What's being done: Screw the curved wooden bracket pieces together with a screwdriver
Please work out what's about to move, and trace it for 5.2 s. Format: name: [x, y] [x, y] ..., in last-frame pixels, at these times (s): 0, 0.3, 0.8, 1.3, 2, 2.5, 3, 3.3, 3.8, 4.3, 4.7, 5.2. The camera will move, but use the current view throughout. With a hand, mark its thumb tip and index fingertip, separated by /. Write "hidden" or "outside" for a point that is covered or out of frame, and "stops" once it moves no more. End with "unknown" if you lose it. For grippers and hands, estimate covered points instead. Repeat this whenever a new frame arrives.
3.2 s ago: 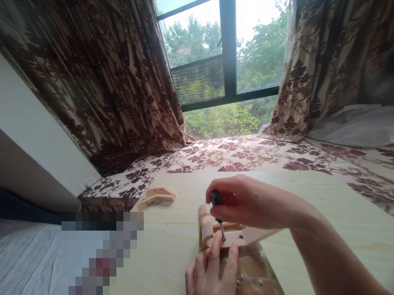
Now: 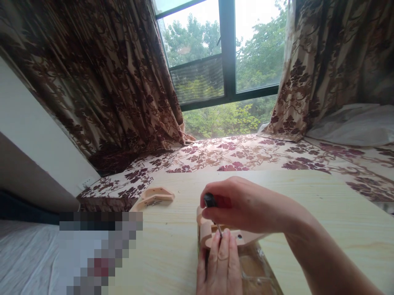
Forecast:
right hand: [208, 213]/[214, 215] [206, 204]/[222, 205] [205, 204]/[219, 204] [207, 202]/[217, 203] [211, 211]/[215, 213] [209, 204]/[209, 205] [206, 213]/[206, 214] [205, 202]/[210, 202] [201, 205]/[209, 206] [206, 200]/[206, 202] [201, 203]/[209, 205] [201, 201]/[205, 202]

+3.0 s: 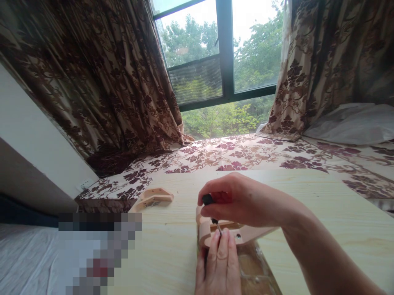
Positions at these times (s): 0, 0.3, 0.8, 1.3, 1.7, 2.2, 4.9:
black and red screwdriver: [212, 212] [213, 209] [210, 211] [213, 207] [211, 209] [212, 208] [218, 205]
left hand: [216, 269]/[231, 236] [215, 267]/[230, 238] [216, 266]/[230, 238] [215, 267]/[230, 239] [217, 268]/[230, 238] [217, 269]/[231, 239] [238, 277]/[227, 242]
right hand: [205, 212]/[204, 213] [203, 201]/[208, 202] [199, 204]/[208, 205] [204, 199]/[205, 201] [199, 203]/[207, 205] [199, 201]/[203, 202] [216, 191]/[217, 200]

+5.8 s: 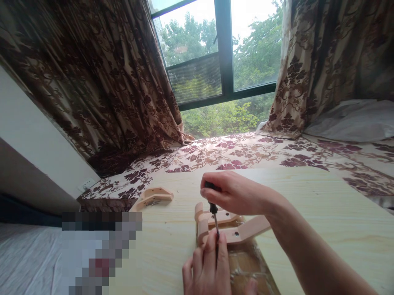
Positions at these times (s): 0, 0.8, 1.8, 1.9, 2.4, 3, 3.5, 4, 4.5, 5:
black and red screwdriver: [212, 205] [212, 206] [209, 211] [209, 211] [213, 209] [215, 213] [212, 213] [221, 256] [221, 244] [224, 257]
left hand: [235, 266]/[221, 234] [230, 266]/[221, 234] [227, 272]/[221, 233] [227, 273]/[221, 232] [226, 271]/[222, 233] [227, 269]/[221, 232] [233, 266]/[223, 231] outside/[231, 258] outside/[233, 261] outside/[229, 260]
right hand: [204, 192]/[210, 198] [206, 198]/[207, 199] [201, 204]/[198, 207] [201, 202]/[202, 207] [207, 199]/[206, 203] [225, 210]/[219, 216] [218, 213]/[210, 212] [228, 265]/[216, 250] [209, 255]/[210, 231] [217, 268]/[216, 239]

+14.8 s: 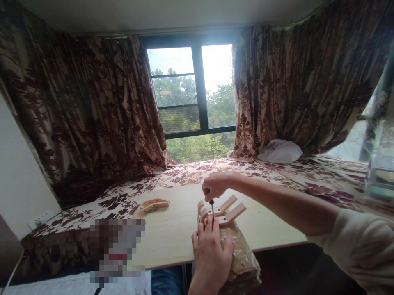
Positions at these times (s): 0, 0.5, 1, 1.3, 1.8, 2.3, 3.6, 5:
right hand: [208, 203]/[208, 199] [207, 202]/[207, 198] [208, 206]/[208, 201] [209, 204]/[208, 200] [208, 204]/[207, 199] [207, 201]/[207, 198] [215, 213]/[214, 208] [210, 210]/[210, 206]

